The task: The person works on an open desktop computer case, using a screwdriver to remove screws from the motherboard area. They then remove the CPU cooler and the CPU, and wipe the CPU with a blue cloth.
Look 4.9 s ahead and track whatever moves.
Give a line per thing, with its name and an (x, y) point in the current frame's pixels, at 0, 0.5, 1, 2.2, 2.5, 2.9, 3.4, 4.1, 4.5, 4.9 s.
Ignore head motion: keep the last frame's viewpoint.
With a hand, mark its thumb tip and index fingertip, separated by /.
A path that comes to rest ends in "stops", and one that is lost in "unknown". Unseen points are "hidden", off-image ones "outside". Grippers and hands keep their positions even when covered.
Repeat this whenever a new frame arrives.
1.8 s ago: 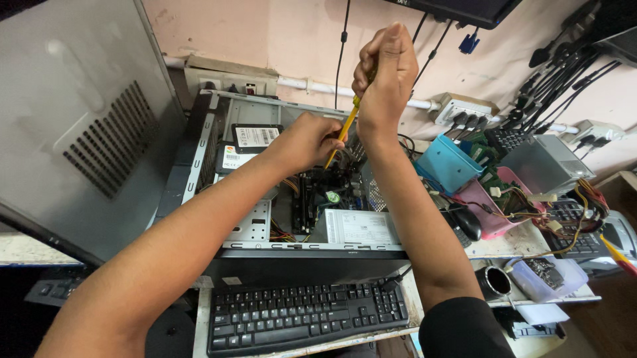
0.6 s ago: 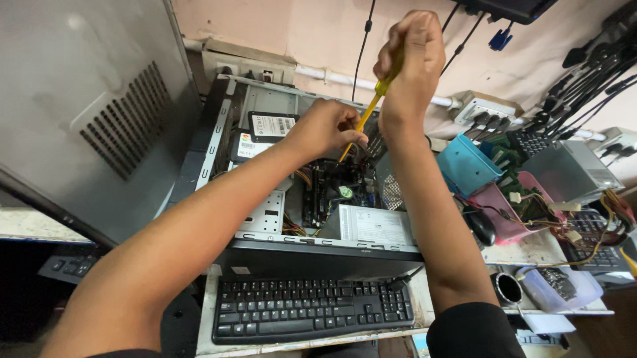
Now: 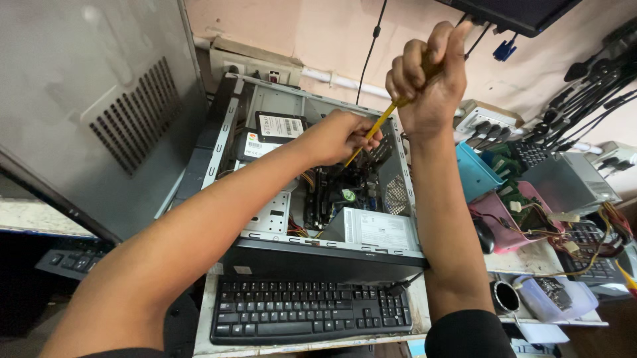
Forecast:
yellow screwdriver: (392, 106) (384, 99) (382, 97) (386, 100) (384, 100) (387, 98) (384, 101) (387, 99) stops
left hand: (370, 140)/(380, 136) (369, 143)/(372, 138) (365, 141)/(364, 134) (363, 139)/(367, 131) (378, 136)/(378, 132) (377, 131)/(380, 124) (371, 139)/(375, 131) (374, 134)/(382, 126) stops
right hand: (470, 27)/(429, 60) (434, 39)/(410, 24) (419, 39)/(412, 20) (429, 46)/(417, 31) (429, 51)/(416, 35) (438, 47)/(422, 33) (417, 49)/(412, 27) (429, 42)/(423, 14) (431, 38)/(424, 22) (422, 42)/(418, 23)

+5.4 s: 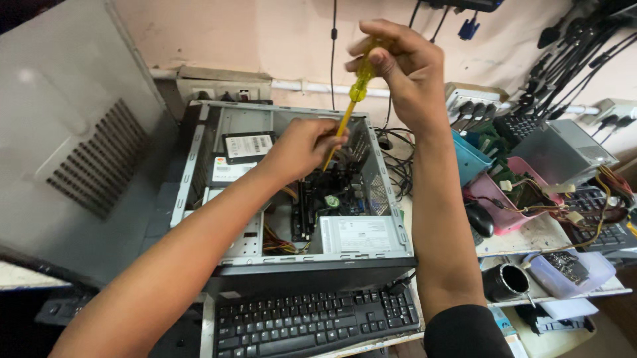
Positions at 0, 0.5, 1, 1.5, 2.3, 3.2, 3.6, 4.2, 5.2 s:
yellow screwdriver: (352, 104) (367, 114) (374, 120) (373, 116) (373, 118) (395, 133) (407, 154) (412, 154) (404, 144)
left hand: (344, 140)/(345, 134) (369, 152)/(366, 144) (367, 167)/(374, 161) (364, 162)/(369, 156) (364, 164)/(368, 158) (371, 180)/(377, 174) (379, 193)/(382, 186) (392, 177)/(401, 176) (396, 179)/(400, 173)
right hand: (373, 55)/(367, 29) (370, 78)/(380, 35) (368, 82)/(382, 44) (369, 92)/(384, 51) (367, 93)/(384, 56) (388, 85)/(424, 61) (422, 120)/(445, 92) (510, 67)/(469, 107) (471, 60)/(433, 99)

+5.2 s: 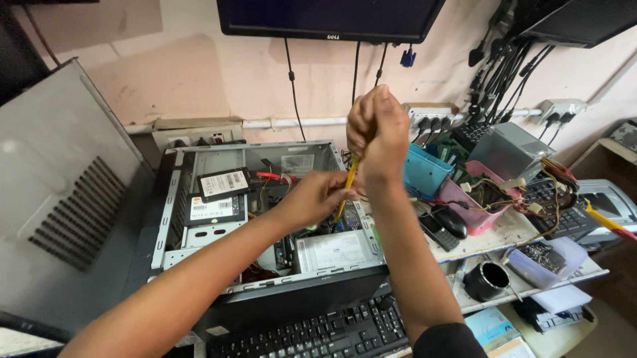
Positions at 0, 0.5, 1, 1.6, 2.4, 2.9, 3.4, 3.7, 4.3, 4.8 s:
yellow screwdriver: (355, 162) (355, 166) (359, 176) (350, 159) (347, 160) (349, 160) (351, 162) (345, 160) (354, 164) (350, 170)
left hand: (357, 194)/(361, 189) (351, 195)/(357, 189) (358, 202)/(367, 199) (351, 199)/(348, 190) (347, 198)/(350, 192) (349, 201)/(347, 195) (348, 197)/(350, 191) (347, 202)/(345, 194) (354, 204)/(354, 195) (351, 202)/(360, 193)
right hand: (389, 88)/(369, 122) (392, 98)/(371, 131) (391, 85)/(393, 141) (382, 96)/(367, 131) (377, 87)/(360, 122) (379, 91)/(366, 129) (378, 86)/(355, 116) (368, 87)/(346, 117) (381, 96)/(367, 133) (392, 89)/(374, 133)

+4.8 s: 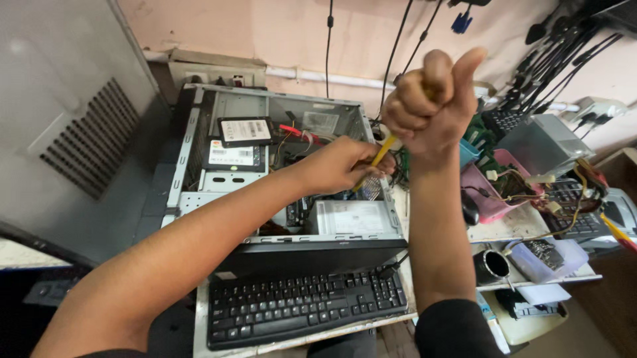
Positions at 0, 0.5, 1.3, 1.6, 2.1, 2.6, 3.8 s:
yellow screwdriver: (392, 137) (398, 133) (401, 129) (402, 131) (395, 135) (351, 119) (350, 112)
left hand: (381, 171)/(393, 163) (382, 169)/(395, 162) (382, 166)/(393, 156) (382, 169)/(391, 160) (381, 172)/(385, 160) (338, 167)/(333, 152) (336, 167)/(340, 164)
right hand: (475, 47)/(435, 98) (486, 31)/(449, 90) (438, 40)/(428, 70) (451, 55)/(435, 84) (462, 76)/(428, 82) (408, 56)/(383, 45) (398, 43)/(379, 62)

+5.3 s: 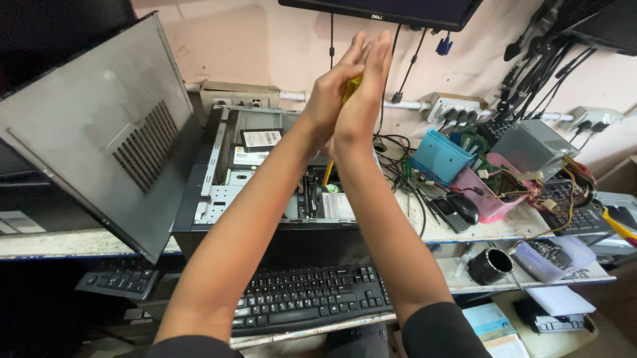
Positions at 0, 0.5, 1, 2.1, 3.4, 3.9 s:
left hand: (355, 63)/(357, 35) (355, 50)/(347, 60) (348, 75)/(364, 46) (357, 80)/(375, 74) (347, 80)/(362, 60) (336, 169)/(336, 165)
right hand: (385, 55)/(380, 35) (362, 44)/(364, 19) (397, 44)/(407, 16) (418, 41)/(428, 19) (373, 77)/(386, 42) (337, 95)/(348, 74)

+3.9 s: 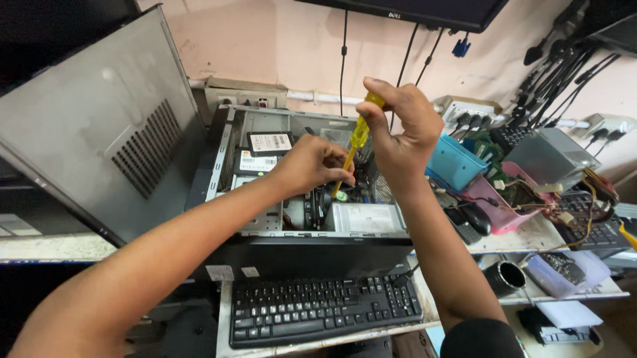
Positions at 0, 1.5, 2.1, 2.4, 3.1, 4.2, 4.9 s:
left hand: (348, 179)/(347, 175) (353, 170)/(356, 159) (354, 172)/(358, 167) (354, 172)/(362, 164) (355, 169)/(360, 165) (359, 172)/(363, 166) (353, 177)/(340, 164)
right hand: (357, 104)/(370, 82) (387, 88)/(377, 81) (397, 95)/(380, 87) (386, 91)/(373, 84) (383, 95)/(375, 82) (378, 99)/(366, 88) (370, 97)/(369, 74)

